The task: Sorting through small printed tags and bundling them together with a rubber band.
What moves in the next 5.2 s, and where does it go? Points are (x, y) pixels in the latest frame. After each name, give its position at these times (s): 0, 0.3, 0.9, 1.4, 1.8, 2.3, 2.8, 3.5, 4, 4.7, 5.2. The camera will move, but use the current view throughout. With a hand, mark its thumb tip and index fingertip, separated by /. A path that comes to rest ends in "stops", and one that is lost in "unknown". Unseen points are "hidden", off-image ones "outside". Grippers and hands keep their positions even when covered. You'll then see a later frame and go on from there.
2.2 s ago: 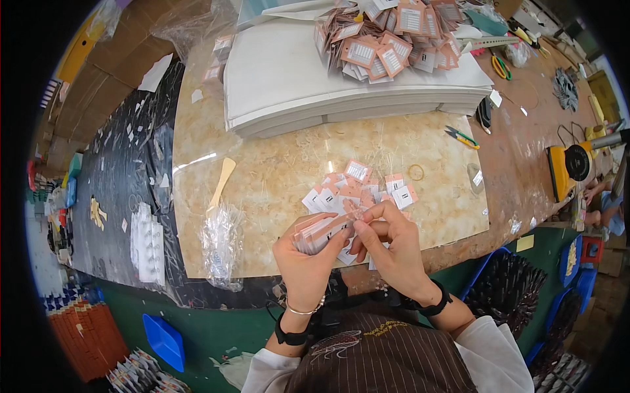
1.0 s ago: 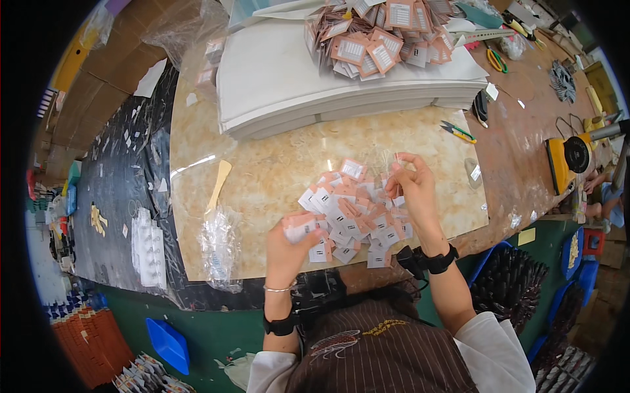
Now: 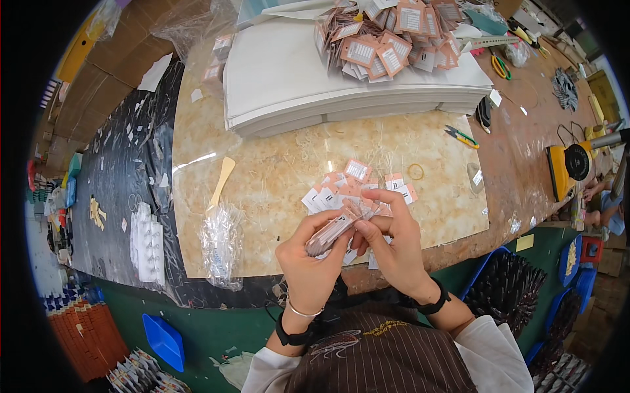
stack of pink and white tags: (330, 234) (336, 235) (297, 221) (315, 233) (316, 232) (319, 232) (319, 233) (325, 240) (313, 230) (310, 230) (315, 236)
left hand: (349, 232)/(337, 212) (345, 242)/(339, 219) (309, 223)/(308, 209) (339, 228)/(328, 214) (339, 227)/(324, 212) (339, 227)/(327, 212) (340, 226)/(330, 213) (343, 241)/(333, 225) (327, 235)/(321, 221) (328, 230)/(318, 213) (336, 231)/(325, 218)
right hand: (361, 221)/(364, 217) (373, 205)/(371, 210) (390, 185)/(391, 184) (353, 232)/(357, 237) (353, 232)/(358, 237) (354, 230)/(359, 235) (355, 229)/(359, 234) (353, 229)/(350, 235) (389, 172)/(386, 175) (343, 234)/(344, 236) (348, 228)/(350, 233)

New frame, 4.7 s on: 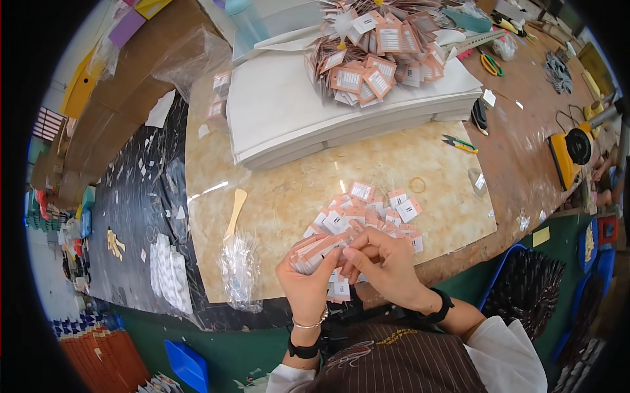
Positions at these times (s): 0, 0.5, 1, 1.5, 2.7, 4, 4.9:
stack of pink and white tags: (319, 253) (324, 258) (337, 261) (343, 266) (311, 258) (323, 251) (306, 262)
left hand: (335, 251)/(325, 236) (343, 251)/(331, 240) (345, 259)/(341, 243) (352, 269)/(350, 253) (331, 252)/(321, 241) (338, 252)/(332, 242) (324, 257)/(311, 245)
right hand: (349, 254)/(350, 256) (353, 248)/(356, 252) (359, 244)/(359, 244) (403, 196)/(397, 203) (341, 248)/(346, 248) (393, 185)/(390, 186) (337, 257)/(340, 261)

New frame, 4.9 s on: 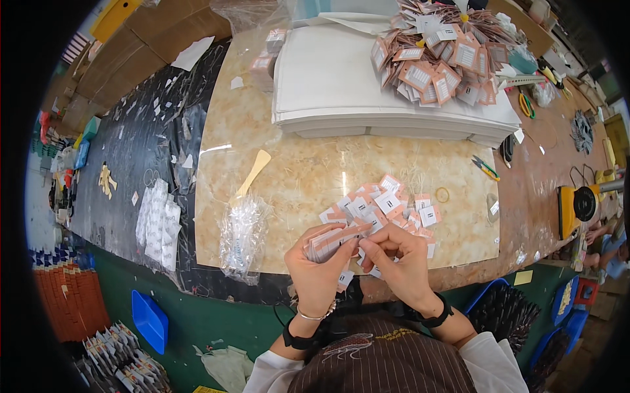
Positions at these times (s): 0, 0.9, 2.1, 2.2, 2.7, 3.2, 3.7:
stack of pink and white tags: (332, 242) (351, 249) (326, 246) (324, 247) (362, 242) (301, 259) (224, 253)
left hand: (353, 240)/(341, 225) (366, 251)/(362, 241) (347, 245)/(336, 231) (345, 245)/(336, 230) (367, 250)/(364, 230) (312, 257)/(313, 248) (227, 247)/(220, 238)
right hand: (366, 244)/(367, 248) (385, 234)/(383, 235) (355, 240)/(358, 242) (354, 241)/(358, 244) (388, 221)/(384, 226) (387, 176)/(389, 161) (306, 246)/(302, 244)

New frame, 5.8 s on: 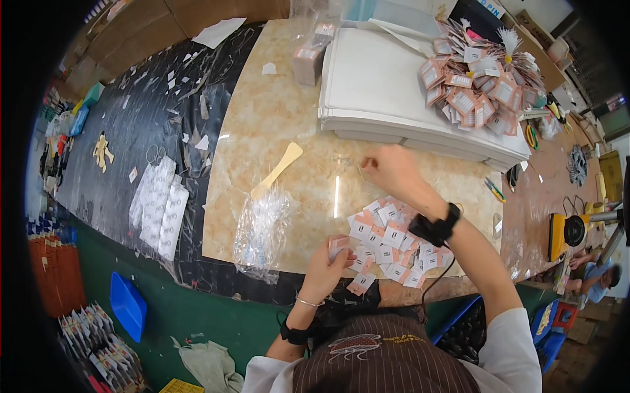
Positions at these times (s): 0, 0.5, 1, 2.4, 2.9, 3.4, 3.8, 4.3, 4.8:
stack of pink and white tags: (339, 249) (318, 239) (349, 251) (349, 247) (370, 239) (324, 241) (319, 244) (328, 238) (338, 243)
left hand: (347, 251)/(347, 240) (325, 240)/(328, 227) (359, 256)/(367, 242) (364, 243)/(355, 233) (386, 249)/(381, 235) (338, 243)/(337, 231) (327, 242)/(330, 231) (343, 235)/(337, 225) (355, 238)/(345, 230)
right hand: (375, 168)/(373, 162) (349, 162)/(351, 157) (388, 224)/(387, 216) (374, 239)/(376, 236) (425, 190)/(423, 191) (358, 167)/(363, 165) (343, 163)/(352, 163) (361, 227)/(365, 226) (367, 238)/(371, 236)

